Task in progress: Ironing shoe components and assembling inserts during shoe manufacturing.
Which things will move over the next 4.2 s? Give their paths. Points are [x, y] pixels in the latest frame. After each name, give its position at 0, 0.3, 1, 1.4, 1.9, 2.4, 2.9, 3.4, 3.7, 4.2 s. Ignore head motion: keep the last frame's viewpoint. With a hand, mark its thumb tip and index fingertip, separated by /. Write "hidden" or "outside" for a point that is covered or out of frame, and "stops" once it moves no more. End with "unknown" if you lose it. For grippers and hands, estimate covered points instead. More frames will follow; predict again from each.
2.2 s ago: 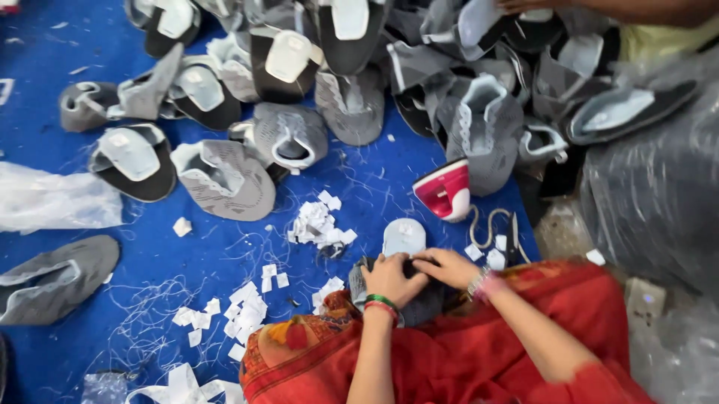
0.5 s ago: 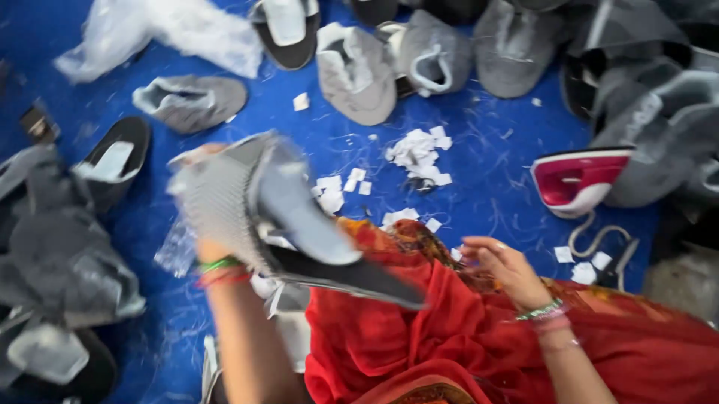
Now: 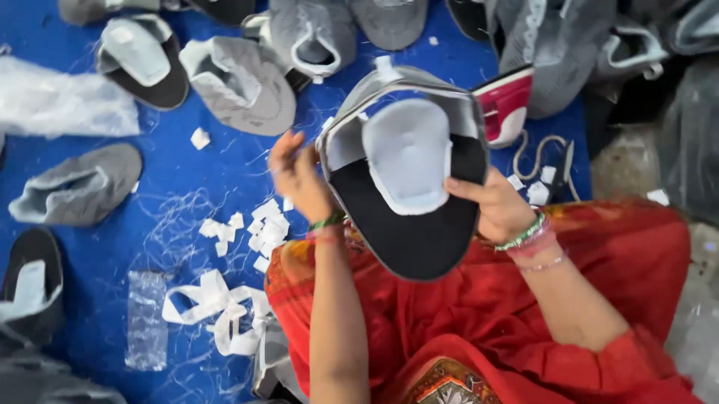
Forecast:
pink and white iron: [504, 107] [504, 107] [504, 107] [504, 107] [504, 107] [504, 107] [504, 107] [504, 107] [472, 120] [451, 167]
grey shoe upper: [404, 168] [418, 171] [419, 224] [428, 233] [421, 228] [427, 237] [429, 238] [426, 236] [428, 234] [419, 232]
small white label: hidden hidden hidden hidden [300, 166] [420, 165] [423, 169] [422, 170] [424, 170] hidden
left hand: [310, 148]/[300, 135] [396, 171]/[389, 152] [389, 180]/[379, 179] [282, 212]/[275, 206] [305, 182]/[299, 179] [416, 170]/[419, 167] [416, 174]/[411, 161] [414, 198]/[417, 173] [415, 199]/[419, 173] [450, 218]/[435, 197]
right hand: [448, 188]/[434, 159] [455, 157]/[430, 152] [433, 250]/[425, 224] [429, 242]/[427, 227] [434, 227]/[433, 212] [429, 235]/[437, 181] [428, 234]/[425, 171] [453, 187]/[474, 170] [466, 145]/[483, 132] [419, 174]/[437, 159]

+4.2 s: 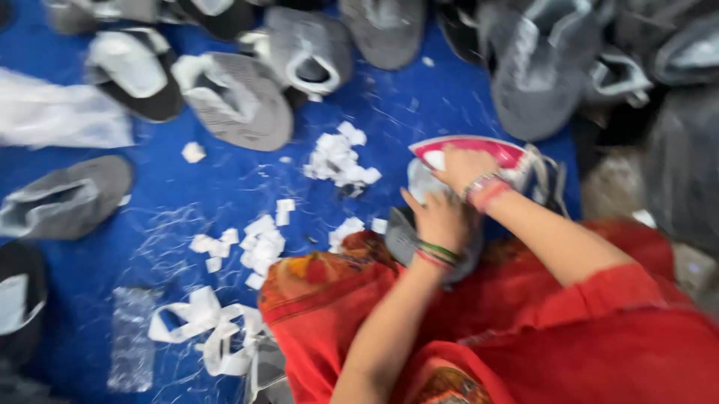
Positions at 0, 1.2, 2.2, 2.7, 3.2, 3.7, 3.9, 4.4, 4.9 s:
pink and white iron: [472, 159] [477, 127] [476, 152] [464, 83] [482, 103] [501, 128] stops
grey shoe upper: [434, 227] [442, 217] [445, 224] [446, 220] [441, 211] [451, 222] [436, 241] hidden hidden
left hand: [466, 212]/[449, 191] [484, 236]/[466, 214] [488, 238]/[468, 213] [485, 234]/[469, 212] [481, 228]/[463, 205] [442, 208]/[438, 193] [392, 212]/[381, 191] outside outside
right hand: [433, 169]/[452, 153] [434, 147]/[456, 128] [436, 166]/[454, 148] [448, 93]/[477, 88] [478, 134]/[494, 126] [441, 182]/[441, 181] [440, 210]/[432, 198] [448, 199]/[411, 190] outside/[572, 306]

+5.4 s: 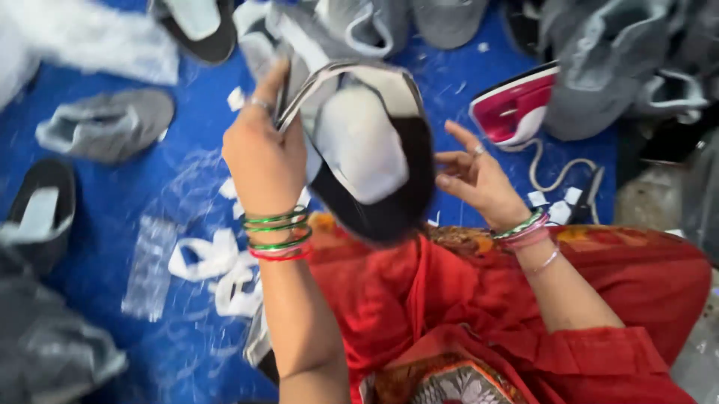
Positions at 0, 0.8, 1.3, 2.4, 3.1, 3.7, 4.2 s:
grey shoe upper: [354, 140] [458, 197] [446, 206] [445, 210] [456, 211] [449, 221] [457, 216]
small white label: hidden hidden hidden [444, 154] [479, 147] [471, 149] [471, 151]
left hand: [291, 116]/[279, 55] [461, 161]/[453, 164] [304, 157]/[301, 152] [430, 144]/[430, 143] [414, 122]/[405, 108] [451, 176]/[462, 150] [450, 175]/[465, 151]
right hand: [441, 186]/[442, 133] [480, 200]/[486, 174] [439, 219]/[428, 201] [441, 204]/[470, 171] [448, 208]/[476, 152] [456, 210]/[468, 153] [500, 127]/[524, 112]

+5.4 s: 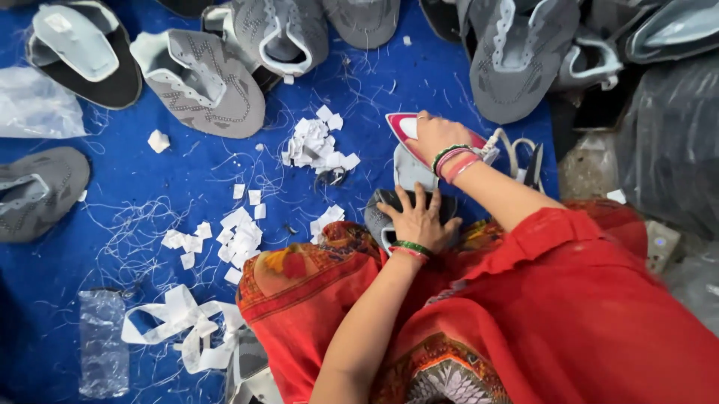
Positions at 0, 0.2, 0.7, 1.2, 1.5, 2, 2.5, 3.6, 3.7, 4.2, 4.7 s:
pink and white iron: [436, 139] [448, 154] [440, 150] [435, 153] [423, 147] [412, 83] [463, 104] hidden hidden [470, 103] [470, 103]
grey shoe upper: [411, 208] [411, 210] [408, 210] [409, 210] [408, 208] [409, 203] [431, 238] hidden hidden hidden hidden
grey shoe upper: hidden hidden hidden hidden hidden hidden hidden outside outside [324, 260] [428, 194]
left hand: [459, 222]/[435, 187] [459, 221]/[434, 187] [457, 222]/[433, 187] [458, 225]/[435, 187] [455, 228]/[434, 186] [452, 222]/[432, 183] [443, 189]/[436, 176] outside outside [210, 247]/[195, 201] [436, 214]/[380, 180]
right hand: [408, 144]/[428, 122] [418, 160]/[432, 134] [405, 154]/[423, 129] [410, 155]/[426, 131] [404, 146]/[423, 126] [403, 88]/[431, 69] [459, 121]/[483, 107] [450, 184]/[450, 178] [451, 188]/[450, 184] [416, 249]/[359, 223] [476, 176]/[435, 181]

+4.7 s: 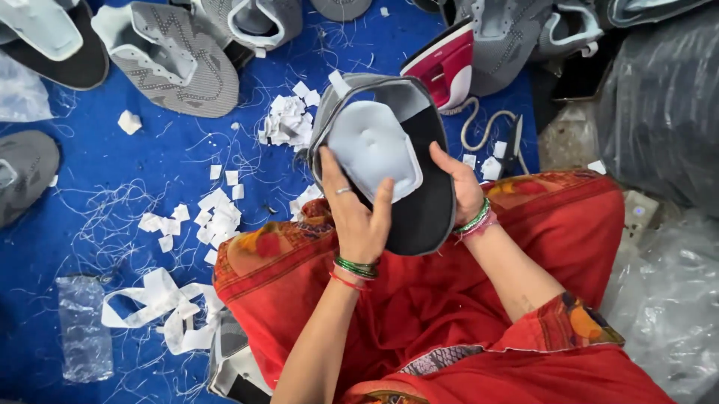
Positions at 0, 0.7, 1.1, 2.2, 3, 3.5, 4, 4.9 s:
pink and white iron: [443, 65] [443, 65] [443, 65] [443, 65] [443, 65] [415, 118] [412, 97] [406, 93]
grey shoe upper: [382, 163] [393, 173] [394, 184] [396, 191] [396, 192] [401, 191] stops
small white label: [491, 168] [491, 168] [457, 158] [387, 138] [383, 135] [386, 132] stops
left hand: [388, 183]/[330, 149] [380, 156]/[391, 149] [388, 176]/[389, 159] [394, 180]/[399, 173] [396, 165]/[377, 141] [398, 163]/[381, 140] [442, 196]/[411, 165] [431, 192]/[415, 176]
right hand: [432, 144]/[393, 150] [400, 206]/[399, 192] [460, 155]/[460, 153] [390, 130]/[388, 131] [429, 111]/[453, 100] [384, 131]/[404, 110] [380, 118]/[402, 95] [374, 114]/[390, 91]

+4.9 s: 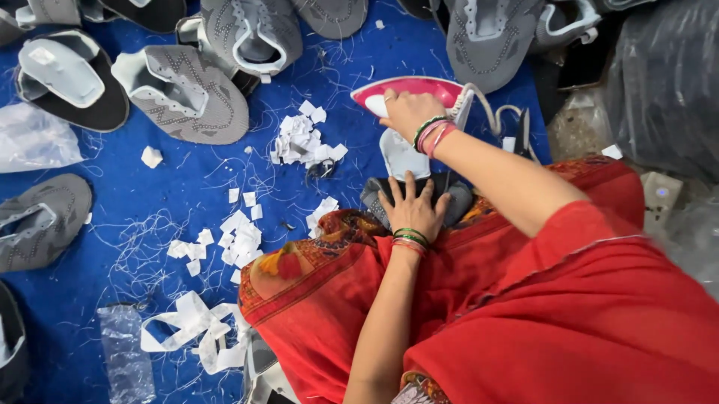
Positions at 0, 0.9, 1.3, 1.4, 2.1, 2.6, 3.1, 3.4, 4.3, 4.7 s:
pink and white iron: [413, 101] [409, 113] [416, 60] [433, 69] [445, 94] stops
grey shoe upper: [416, 195] [415, 198] [414, 195] [413, 194] [408, 192] [346, 119] [402, 247] hidden hidden hidden
grey shoe upper: [265, 376] [265, 376] [265, 376] [265, 376] [265, 376] [265, 376] [265, 376] [265, 376] outside [249, 252]
small white label: [400, 139] [400, 139] [400, 139] [400, 139] [400, 133] [319, 66] [342, 277] hidden hidden hidden
left hand: [448, 197]/[430, 181] [447, 202]/[431, 183] [446, 200]/[430, 181] [446, 200]/[430, 182] [444, 201]/[426, 182] [379, 185]/[363, 171] [458, 367]/[460, 350] [416, 369]/[421, 354] outside [140, 279]/[90, 276]
right hand: [383, 123]/[397, 99] [385, 122]/[401, 93] [417, 78]/[444, 62] [434, 90]/[457, 77] [399, 139]/[399, 134] [445, 122]/[419, 116] [394, 194]/[376, 184] outside [422, 198]/[416, 199] [380, 254]/[338, 213]

